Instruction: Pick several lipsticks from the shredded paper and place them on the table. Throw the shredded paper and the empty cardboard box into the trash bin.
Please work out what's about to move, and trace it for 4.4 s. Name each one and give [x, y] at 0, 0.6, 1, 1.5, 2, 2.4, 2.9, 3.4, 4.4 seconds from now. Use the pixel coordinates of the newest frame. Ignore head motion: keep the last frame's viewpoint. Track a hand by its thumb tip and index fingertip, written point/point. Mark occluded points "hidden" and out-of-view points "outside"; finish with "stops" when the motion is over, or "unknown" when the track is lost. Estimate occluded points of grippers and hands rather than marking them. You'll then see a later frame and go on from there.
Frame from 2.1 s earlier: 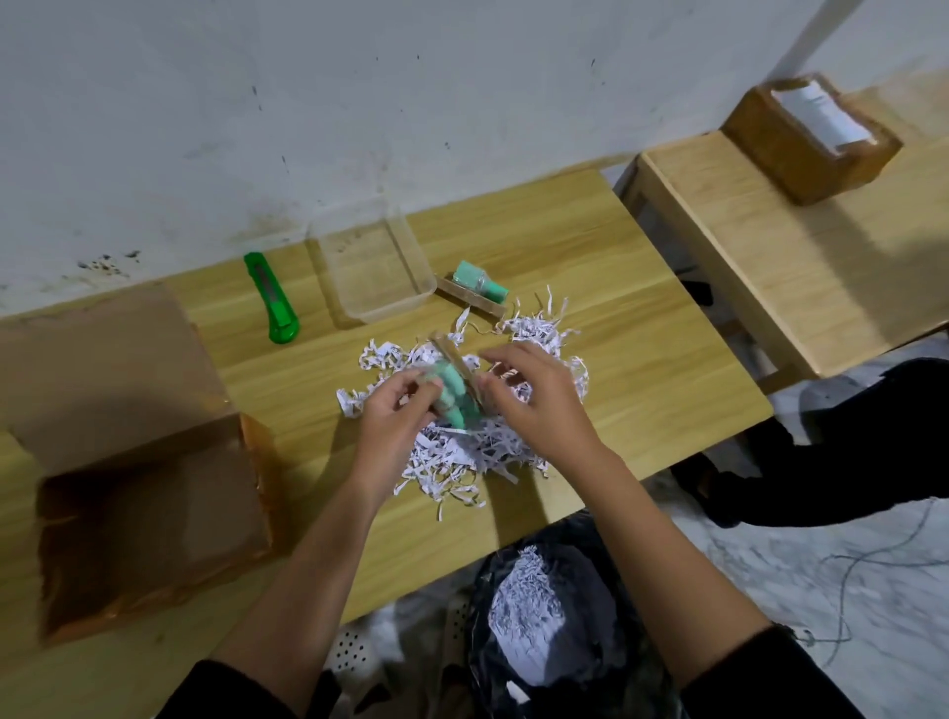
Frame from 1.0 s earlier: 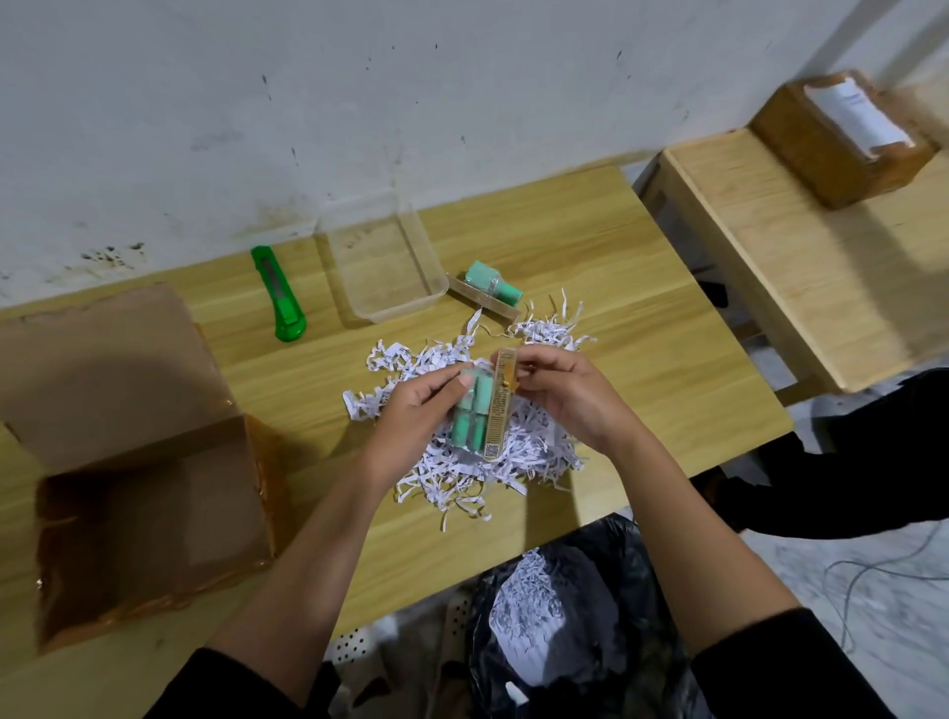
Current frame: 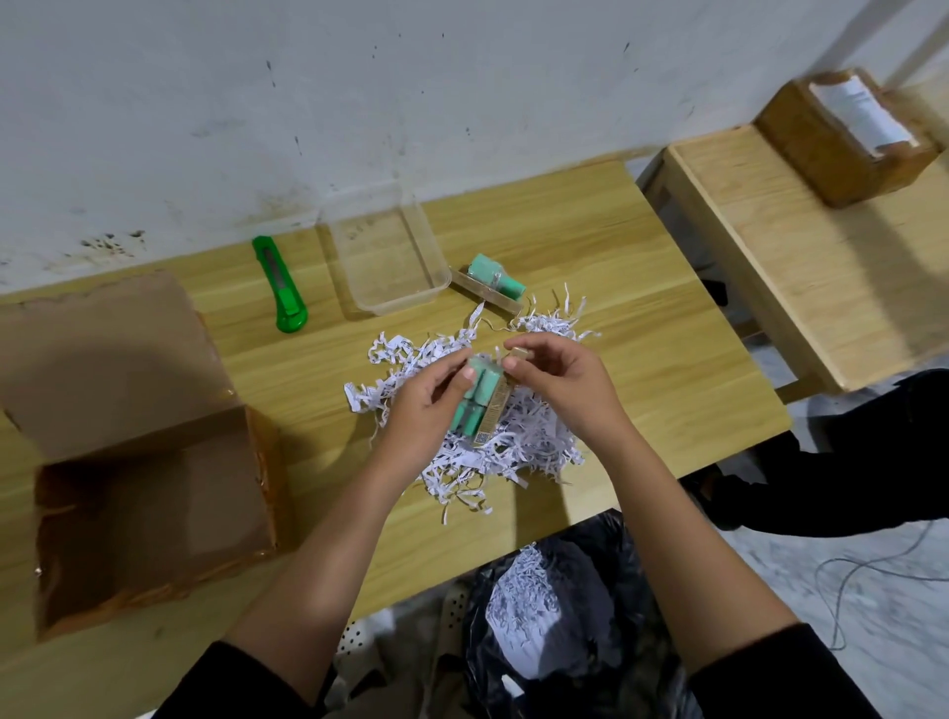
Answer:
bundle of mint-green and brown lipsticks: [480, 399] [530, 305] [548, 246] [521, 250] stops
pile of white shredded paper: [482, 442] [482, 442] [487, 399] [492, 406] [486, 416] [471, 447] [471, 446] [461, 422] [469, 431]
left hand: [475, 369]/[473, 343] [488, 416]/[489, 383] [417, 361]/[397, 330] [438, 378]/[421, 344] [426, 380]/[408, 352] [418, 406]/[407, 370] [427, 418]/[412, 373] [455, 474]/[438, 384] [409, 462]/[424, 414]
right hand: [504, 366]/[502, 346] [577, 298]/[588, 286] [583, 249]/[594, 250] [545, 265]/[554, 264] [544, 329]/[544, 319] [469, 334]/[470, 309] [461, 390]/[468, 351] [470, 497]/[469, 363] [476, 474]/[472, 409]

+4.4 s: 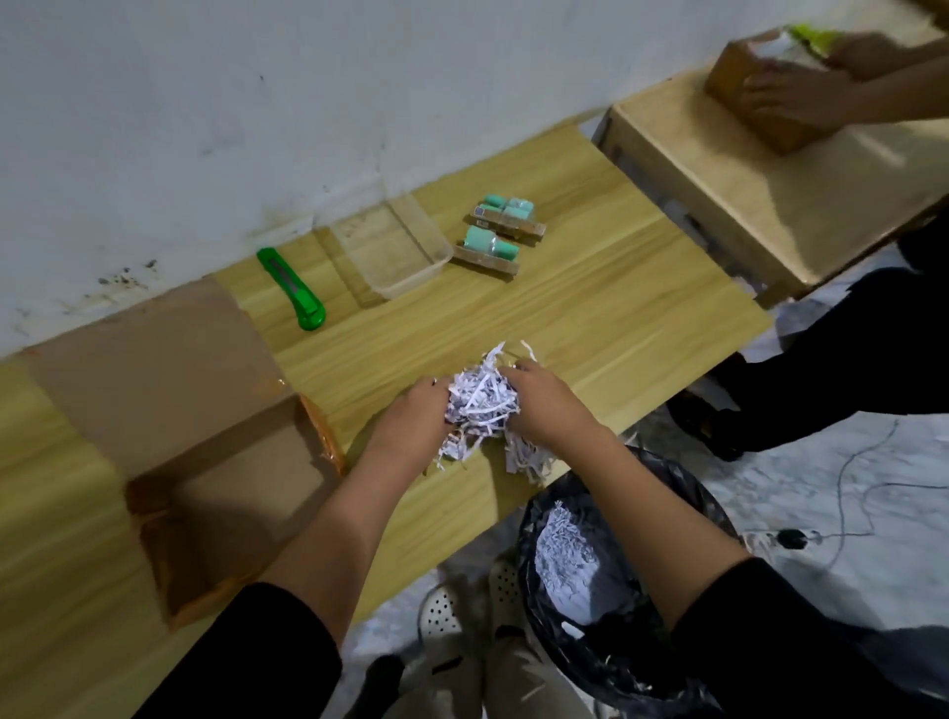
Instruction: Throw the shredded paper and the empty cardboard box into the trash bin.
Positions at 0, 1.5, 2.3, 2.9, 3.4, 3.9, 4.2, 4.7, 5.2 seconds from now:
pile of white shredded paper: [483, 405] [574, 566] stops
open brown cardboard box: [230, 497] [230, 497] [230, 497] [230, 497] [230, 497] [230, 497] [246, 478] [470, 389] [663, 526]
left hand: [452, 422]/[454, 378] [696, 545]/[687, 503] [430, 486]/[384, 443] [447, 468]/[407, 431] [483, 455]/[448, 416] [336, 421]/[319, 386] [132, 524]/[81, 507] [406, 399]/[391, 359] [735, 520]/[717, 480]
right hand: [515, 416]/[498, 362] [717, 556]/[727, 518] [433, 445]/[418, 402] [535, 444]/[527, 440] [675, 541]/[679, 523] [450, 414]/[450, 383] [290, 470]/[304, 408] [566, 411]/[573, 363] [883, 632]/[886, 597]

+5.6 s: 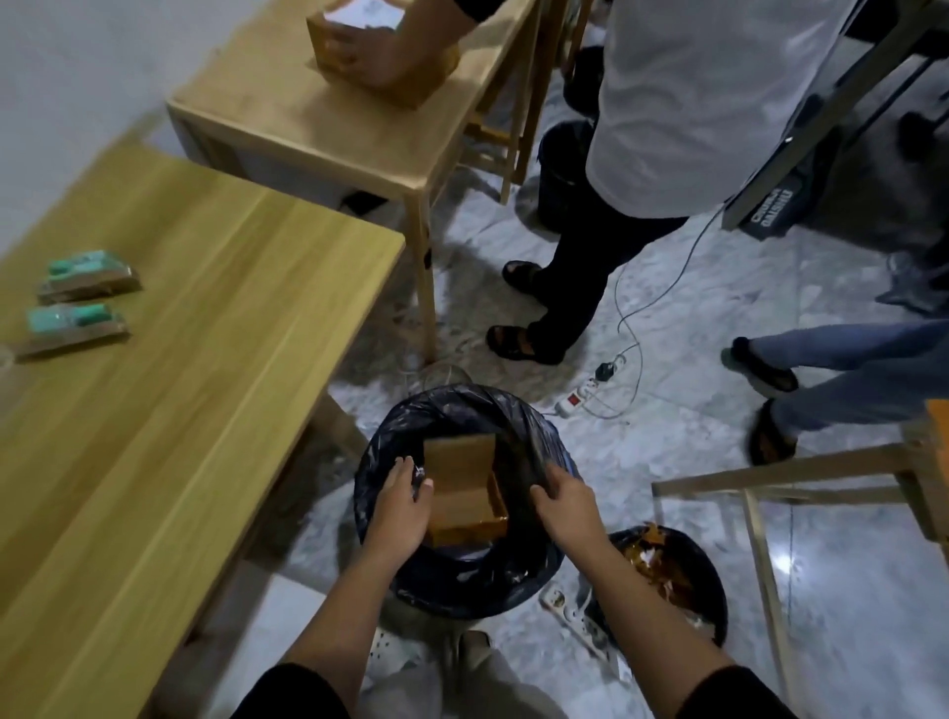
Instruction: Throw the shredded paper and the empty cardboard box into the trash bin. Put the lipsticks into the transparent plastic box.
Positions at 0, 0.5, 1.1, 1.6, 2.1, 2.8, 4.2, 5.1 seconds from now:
bundle of mint-green and brown lipsticks: [87, 276] [87, 276] [87, 276] [55, 279] [51, 278] [48, 272] hidden outside
bundle of mint-green and brown lipsticks: [71, 328] [71, 328] [71, 328] [62, 322] [35, 310] [26, 299] outside outside
left hand: [431, 475]/[410, 451] [378, 414]/[365, 384] outside outside outside outside outside outside
right hand: [533, 484]/[542, 463] [429, 416]/[453, 383] [36, 348]/[67, 264] [46, 348]/[46, 252] [20, 330]/[44, 257] [11, 319]/[53, 255] outside outside

